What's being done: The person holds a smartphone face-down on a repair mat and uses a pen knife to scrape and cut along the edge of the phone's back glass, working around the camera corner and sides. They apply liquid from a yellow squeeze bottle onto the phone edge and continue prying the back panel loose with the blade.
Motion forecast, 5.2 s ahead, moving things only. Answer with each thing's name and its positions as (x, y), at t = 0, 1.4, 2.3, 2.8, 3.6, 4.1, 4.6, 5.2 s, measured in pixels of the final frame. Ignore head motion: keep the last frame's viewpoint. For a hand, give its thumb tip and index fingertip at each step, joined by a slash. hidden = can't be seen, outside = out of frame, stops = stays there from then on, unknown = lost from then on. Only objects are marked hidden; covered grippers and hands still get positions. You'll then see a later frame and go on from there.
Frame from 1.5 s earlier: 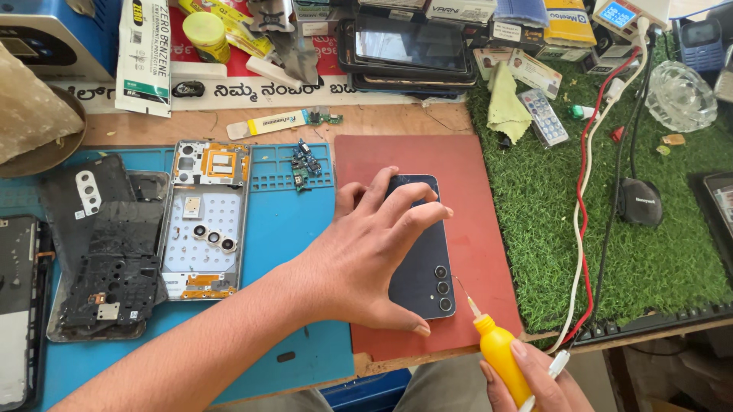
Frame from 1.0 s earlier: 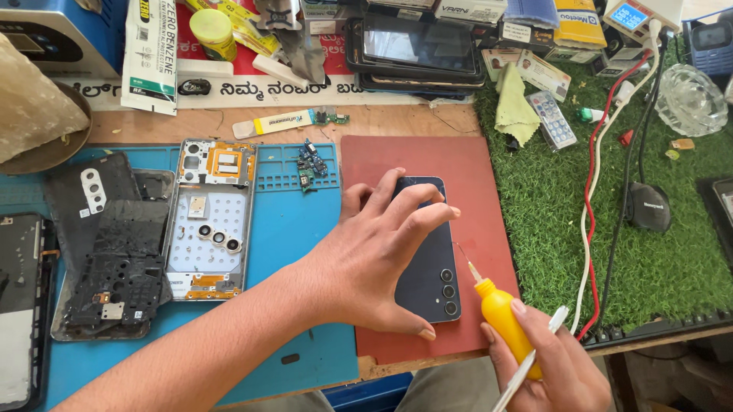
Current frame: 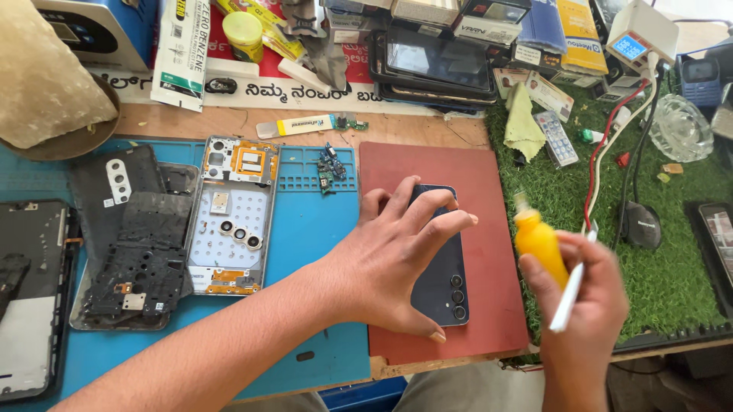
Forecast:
yellow squeeze bottle: (541, 247) (451, 113) stops
white-handled pen knife: (570, 291) (543, 366) (554, 355) (536, 367) (518, 362) (528, 371) (521, 376) (522, 377)
left hand: (427, 338)/(471, 219) (442, 331)/(480, 218) (439, 330)/(479, 217) (439, 333)/(478, 220) (438, 328)/(479, 216) stops
right hand: (526, 259)/(556, 237) (511, 345)/(513, 331) (515, 333)/(513, 319) (498, 334)/(507, 329) (493, 332)/(499, 323) (506, 347)/(506, 337) (498, 349)/(501, 340) (501, 354)/(505, 344)

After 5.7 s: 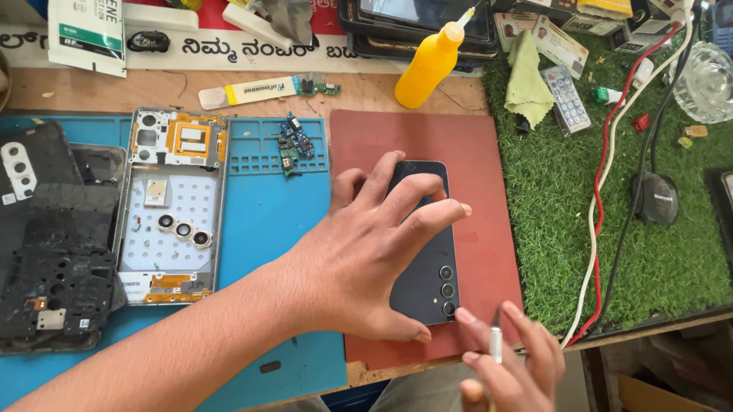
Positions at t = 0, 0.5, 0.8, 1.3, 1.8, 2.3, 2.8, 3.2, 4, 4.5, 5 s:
dark blue smartphone: (420, 241) (420, 241) (420, 241) (420, 241) (420, 241) (420, 241) (420, 241) (420, 241) (426, 242) (452, 250) (435, 243)
white-handled pen knife: (495, 378) (471, 354) (549, 359) (548, 368) (569, 341) (560, 337) (512, 354) (560, 322) (590, 343) (540, 341) (578, 311)
left hand: (412, 339)/(462, 209) (410, 330)/(462, 207) (412, 335)/(461, 206) (414, 337)/(464, 207) (409, 333)/(458, 208) (410, 331)/(461, 208) (407, 326)/(457, 211) (410, 332)/(463, 208) (407, 328)/(467, 219) (480, 351)/(498, 286) (461, 271)/(459, 232)
right hand: (473, 371)/(480, 353) (427, 366)/(472, 322) (492, 369)/(530, 333) (547, 370)/(553, 346) (545, 330)/(531, 317) (529, 319)/(521, 309) (471, 304)/(485, 304) (508, 299)/(511, 291) (565, 315)/(544, 295) (489, 325)/(524, 319) (566, 302)/(559, 284)

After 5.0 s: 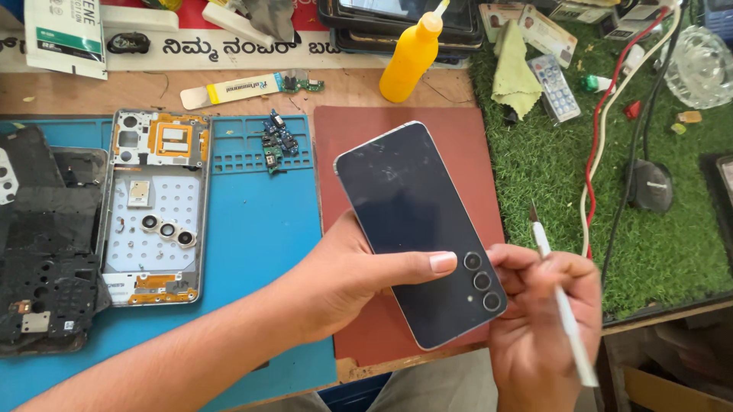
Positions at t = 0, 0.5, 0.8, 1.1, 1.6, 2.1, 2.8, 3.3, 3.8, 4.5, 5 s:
dark blue smartphone: (420, 235) (419, 241) (418, 242) (417, 243) (418, 249) (420, 250) (419, 248) stops
white-handled pen knife: (561, 298) (591, 335) (594, 346) (599, 335) (595, 341) (569, 350) (537, 346) (568, 335) (587, 314) (597, 315) (599, 350)
right hand: (548, 289)/(543, 271) (593, 327)/(561, 316) (583, 334)/(570, 318) (610, 329)/(575, 314) (577, 335)/(562, 309) (555, 339)/(548, 313) (523, 329)/(535, 309) (522, 315)/(527, 302) (538, 302)/(531, 296) (572, 313)/(546, 313) (561, 335)/(551, 329)

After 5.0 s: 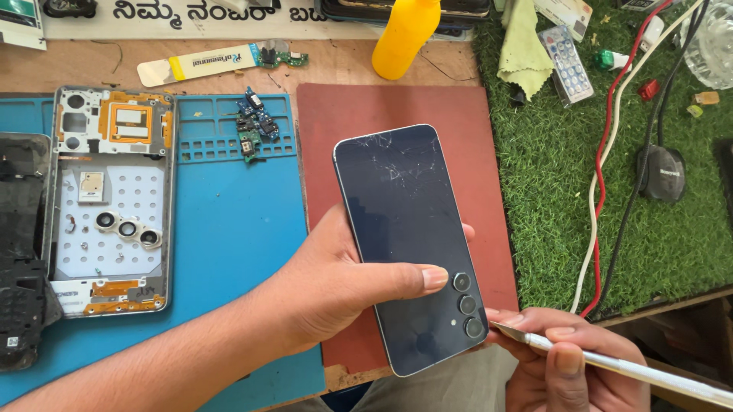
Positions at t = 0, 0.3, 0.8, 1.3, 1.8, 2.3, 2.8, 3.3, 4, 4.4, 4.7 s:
dark blue smartphone: (410, 250) (411, 248) (403, 244) (400, 239) (398, 236) (399, 240) (406, 246) stops
white-handled pen knife: (613, 365) (602, 367) (531, 376) (549, 374) (525, 375) (592, 366) (611, 346) (529, 384) (610, 365) (586, 336) (583, 382)
left hand: (438, 276)/(449, 222) (438, 276)/(450, 222) (432, 275)/(447, 220) (431, 274)/(450, 219) (432, 271)/(450, 219) (434, 279)/(454, 223) (439, 288)/(456, 224) (440, 291)/(458, 231) (437, 288)/(453, 225) stops
right hand: (570, 347)/(559, 339) (564, 354)/(557, 346) (512, 348)/(531, 346) (524, 343)/(538, 333) (508, 340)/(528, 336) (541, 337)/(544, 323) (552, 335)/(538, 329) (505, 354)/(525, 352) (536, 341)/(532, 332) (554, 338)/(535, 327) (564, 374)/(547, 358)

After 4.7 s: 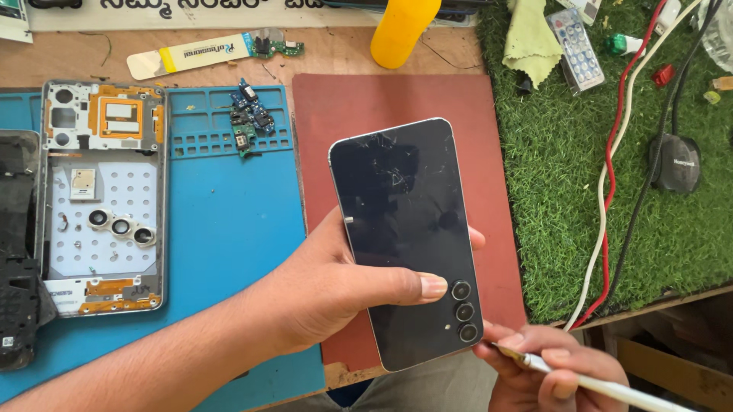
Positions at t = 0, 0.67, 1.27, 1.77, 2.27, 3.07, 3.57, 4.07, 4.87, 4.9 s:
white-handled pen knife: (586, 382) (573, 386) (533, 385) (599, 375) (623, 374) (530, 362) (532, 359) (537, 354) stops
left hand: (435, 286)/(456, 221) (437, 283)/(455, 221) (440, 292)/(463, 235) (434, 289)/(456, 231) (436, 284)/(457, 223) (439, 297)/(465, 241) stops
right hand: (567, 373)/(550, 357) (551, 376)/(530, 363) (503, 352)/(522, 347) (537, 345)/(537, 341) (589, 363)/(561, 330) (485, 338)/(515, 333) (489, 330)/(519, 325) (489, 329)/(521, 323) (495, 324)/(523, 323) (495, 325)/(523, 324)

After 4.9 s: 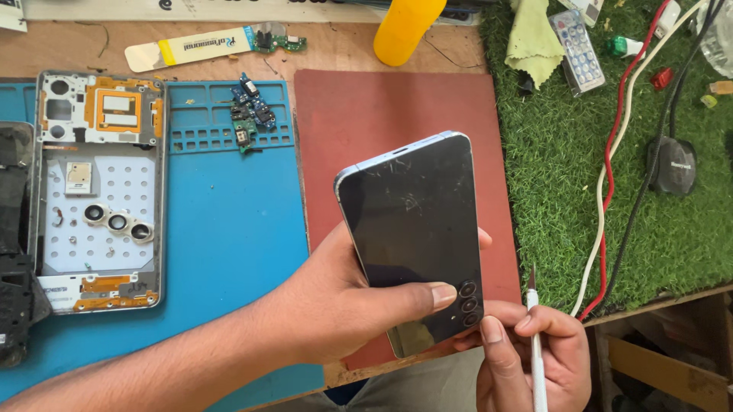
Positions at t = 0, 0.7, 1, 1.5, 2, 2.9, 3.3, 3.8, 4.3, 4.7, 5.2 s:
dark blue smartphone: (413, 246) (411, 240) (411, 241) (410, 247) (414, 258) (415, 254) (418, 255) (419, 258) (429, 271) stops
white-handled pen knife: (537, 358) (541, 359) (547, 360) (554, 348) (594, 326) (543, 342) (571, 344) (546, 350) (612, 348) (618, 341) (593, 361)
left hand: (448, 297)/(468, 238) (447, 276)/(447, 208) (444, 274)/(449, 207) (439, 278)/(449, 211) (441, 297)/(460, 243) (437, 295)/(455, 247) (438, 299)/(463, 253) (436, 302)/(464, 270) (444, 327)/(479, 280) (443, 335)/(481, 286) (446, 325)/(477, 268)
right hand: (495, 325)/(522, 325) (499, 333)/(524, 334) (538, 345)/(528, 321) (547, 338)/(547, 320) (557, 301)/(550, 287) (514, 309)/(540, 299) (524, 310)/(543, 291) (518, 314)/(539, 304) (568, 327)/(564, 320) (575, 325)/(570, 320) (564, 340)/(565, 331)

